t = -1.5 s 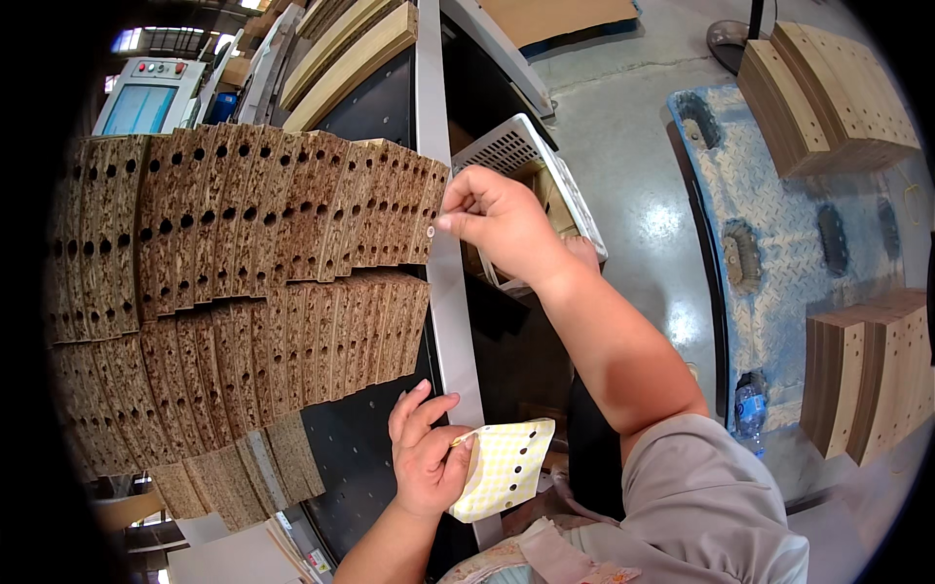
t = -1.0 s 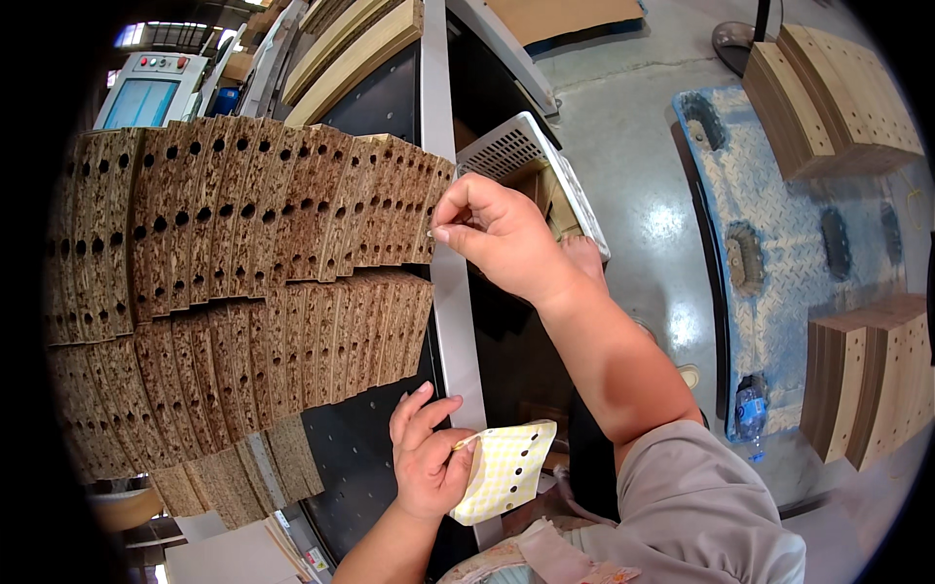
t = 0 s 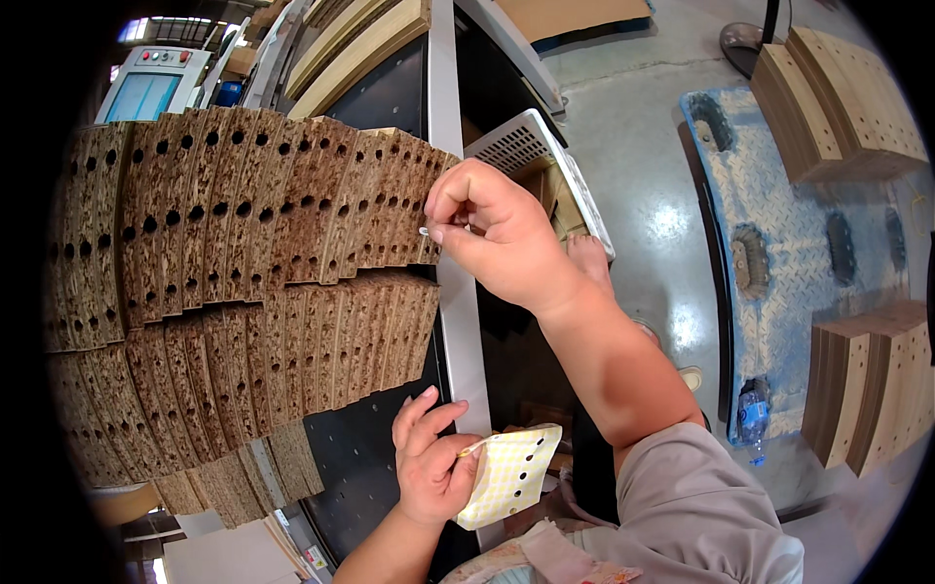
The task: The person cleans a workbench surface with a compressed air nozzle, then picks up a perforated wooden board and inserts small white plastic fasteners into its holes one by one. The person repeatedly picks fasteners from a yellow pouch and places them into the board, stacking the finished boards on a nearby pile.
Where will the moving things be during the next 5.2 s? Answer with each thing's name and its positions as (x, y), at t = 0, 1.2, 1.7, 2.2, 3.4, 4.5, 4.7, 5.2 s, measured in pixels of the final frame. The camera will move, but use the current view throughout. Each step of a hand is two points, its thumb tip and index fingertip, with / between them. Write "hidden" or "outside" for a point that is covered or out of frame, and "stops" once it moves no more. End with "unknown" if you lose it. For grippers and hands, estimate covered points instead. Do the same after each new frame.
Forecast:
yellow checkered sticker sheet: (511, 473) (506, 475) (493, 491) (489, 491) (509, 474) stops
left hand: (476, 448)/(474, 444) (471, 442)/(467, 442) (469, 435)/(463, 439) (463, 433)/(462, 438) (465, 445)/(463, 446) (468, 450)/(466, 446) stops
right hand: (436, 233)/(446, 219) (479, 281)/(511, 265) (484, 442)/(475, 431) (487, 440)/(478, 438) (439, 230)/(442, 223) (411, 227)/(413, 214) (414, 239)/(419, 232) (420, 229)/(415, 219)

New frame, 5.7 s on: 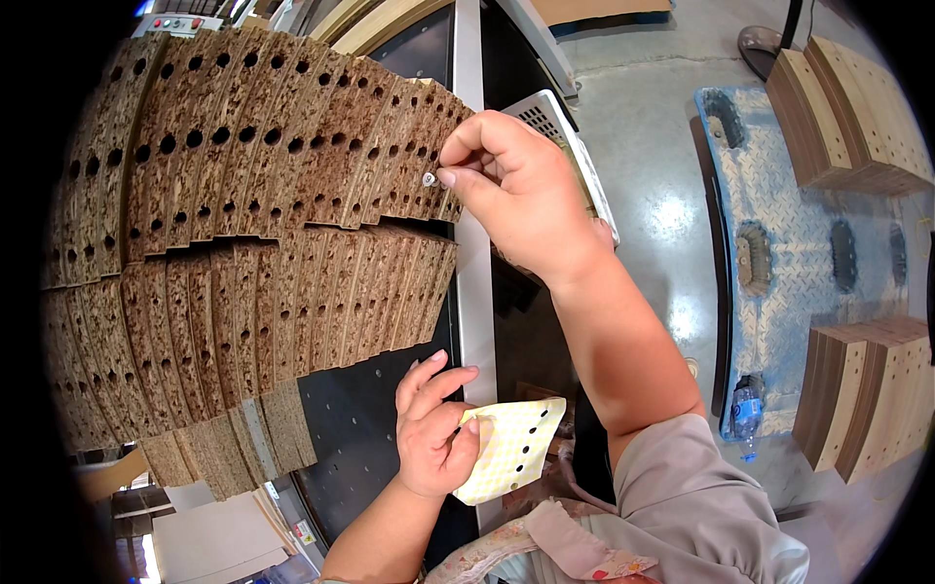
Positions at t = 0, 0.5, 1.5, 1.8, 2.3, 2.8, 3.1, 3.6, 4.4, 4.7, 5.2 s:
yellow checkered sticker sheet: (513, 447) (514, 446) (512, 447) (513, 448) (511, 447) (513, 448) (512, 448) (513, 448) (510, 448) (511, 434) outside
left hand: (476, 421)/(476, 418) (476, 423)/(476, 417) (473, 423)/(472, 420) (472, 424)/(473, 420) (473, 425)/(472, 419) (472, 425)/(472, 419) (473, 424)/(473, 419) (474, 424)/(474, 418) (470, 413)/(470, 408) (447, 394)/(467, 376) (380, 576)/(375, 572)
right hand: (449, 180)/(453, 166) (443, 185)/(448, 175) (448, 185)/(456, 182) (442, 183)/(449, 180) (432, 181)/(463, 168) (432, 187)/(447, 162) (429, 184)/(439, 166) (427, 172)/(438, 165) (501, 185)/(538, 217) (610, 382)/(605, 376) (511, 562)/(488, 517)

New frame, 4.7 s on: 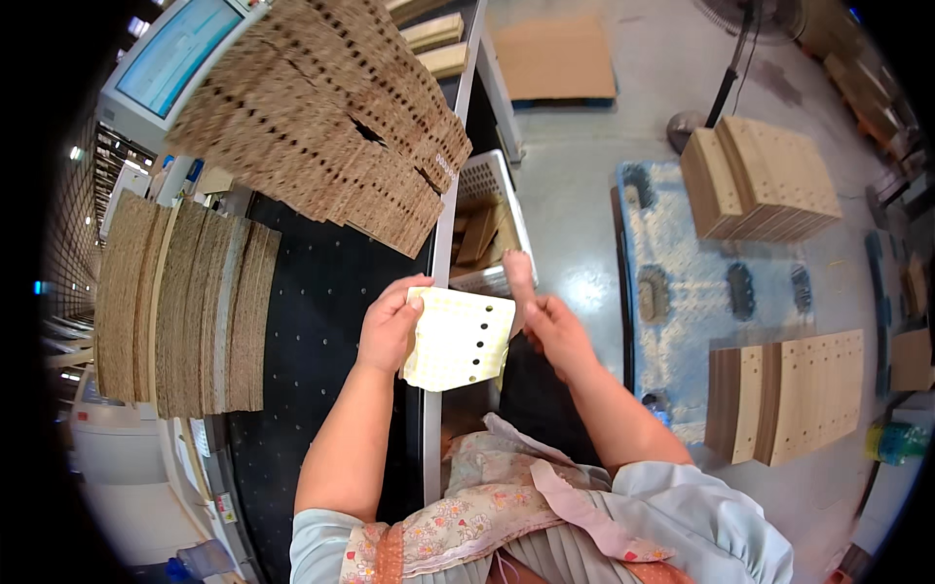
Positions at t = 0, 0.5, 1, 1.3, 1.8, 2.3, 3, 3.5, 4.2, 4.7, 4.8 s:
yellow checkered sticker sheet: (457, 339) (406, 475) (388, 509) (394, 529) (406, 536) (408, 531) (399, 546) (405, 541) (379, 560) stops
left hand: (419, 300)/(433, 291) (339, 448)/(339, 435) (350, 500)/(312, 492) (353, 522)/(314, 486) (365, 519)/(346, 507) (366, 522)/(345, 509) (357, 534)/(345, 530) (361, 533)/(351, 528) (345, 541)/(345, 548) (360, 546)/(350, 529) (359, 544)/(356, 538)
right hand: (526, 307)/(523, 312) (466, 389)/(447, 365) (417, 477)/(395, 460) (430, 496)/(404, 497) (420, 497)/(392, 480) (431, 483)/(414, 478) (416, 497)/(417, 500) (423, 494)/(423, 493) (389, 533)/(357, 514) (375, 545)/(386, 533) (375, 545)/(389, 534)

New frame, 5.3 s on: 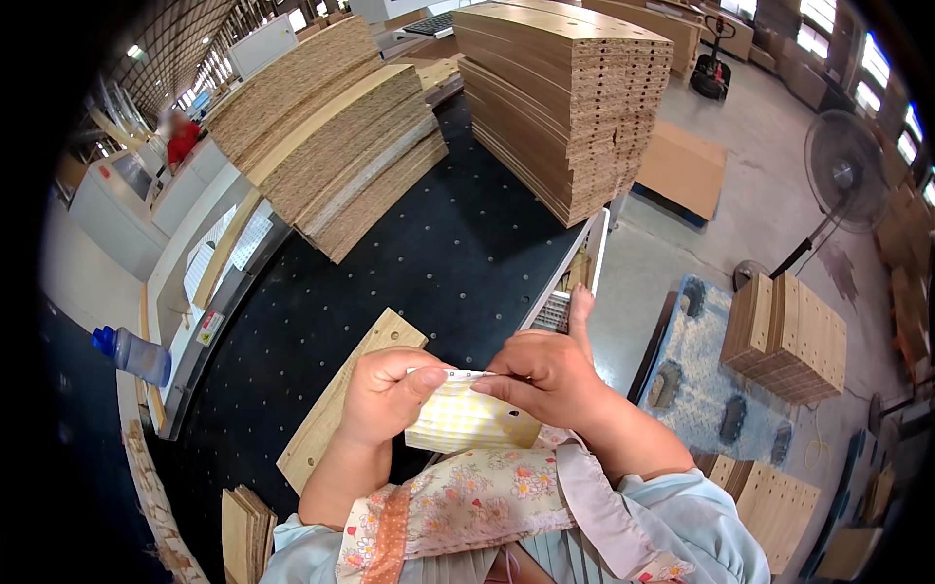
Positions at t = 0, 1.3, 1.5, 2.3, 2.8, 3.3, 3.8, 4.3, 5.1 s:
yellow checkered sticker sheet: (467, 413) (480, 403) (482, 402) (516, 364) (537, 334) (537, 314) stops
small round white sticker: hidden hidden hidden hidden hidden (606, 250) (610, 183) (608, 177) hidden
left hand: (443, 378)/(451, 373) (433, 380)/(433, 371) (426, 373)/(423, 369) (481, 328)/(478, 327) (501, 288)/(500, 294) (518, 273)/(517, 278) (530, 300)/(534, 296) stops
right hand: (480, 387)/(499, 381) (511, 372)/(518, 364) (517, 366)/(518, 363) (559, 321)/(556, 303) (574, 303)/(579, 287) (607, 255)/(608, 255) (612, 188)/(613, 189) (611, 182)/(613, 181) (614, 179)/(619, 176)

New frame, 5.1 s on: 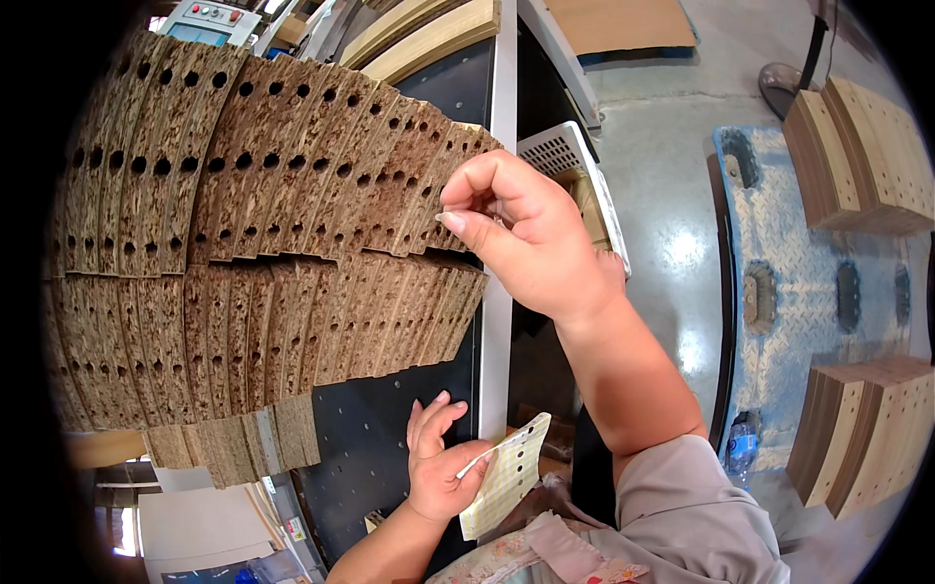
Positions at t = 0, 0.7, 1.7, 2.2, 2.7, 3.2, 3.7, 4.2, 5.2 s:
small round white sticker: hidden hidden hidden hidden hidden hidden hidden (506, 326) (418, 204)
right hand: (448, 221)/(454, 205) (434, 215)/(490, 195) (518, 446)/(517, 438) (521, 441)/(522, 436) (520, 442)/(521, 435) (520, 449)/(508, 437) (522, 452)/(512, 442) (515, 334)/(519, 325) (439, 202)/(445, 189)

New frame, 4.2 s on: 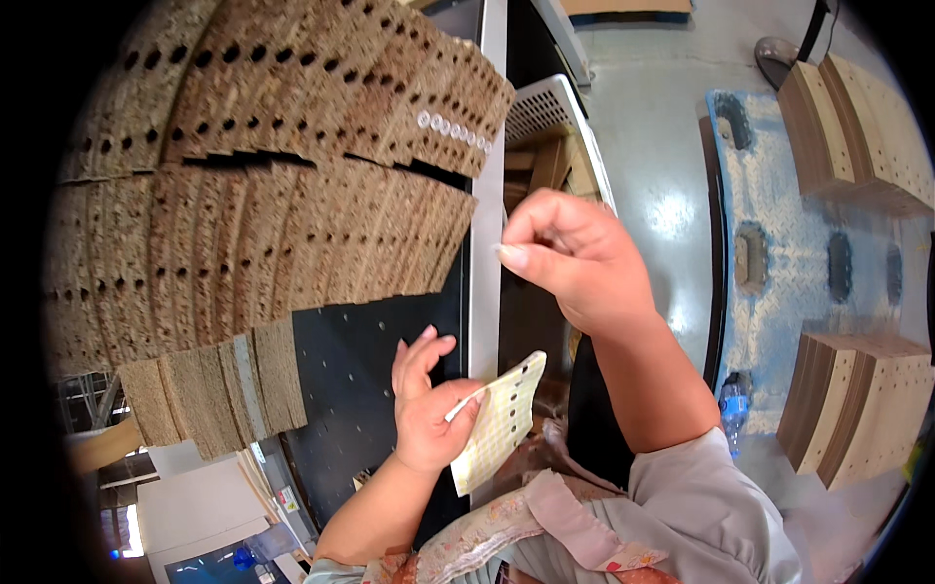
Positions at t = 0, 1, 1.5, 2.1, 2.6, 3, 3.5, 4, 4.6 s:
yellow checkered sticker sheet: (500, 422) (498, 421) (499, 422) (499, 421) (500, 422) (499, 421) (498, 420) (500, 425) (484, 525)
small round white sticker: (498, 250) (408, 125) hidden hidden hidden hidden hidden (425, 111) hidden
small round white sticker: hidden hidden (400, 130) (390, 125) hidden hidden hidden (412, 107) hidden
small round white sticker: hidden hidden hidden hidden (383, 135) (378, 126) (380, 121) (400, 104) hidden
right hand: (508, 256)/(513, 246) (429, 120)/(436, 106) (421, 127)/(417, 111) (424, 110)/(416, 99) (404, 128)/(407, 110) (405, 119)/(396, 110) (401, 115)/(476, 57) (506, 369)/(503, 332) (485, 507)/(460, 502)

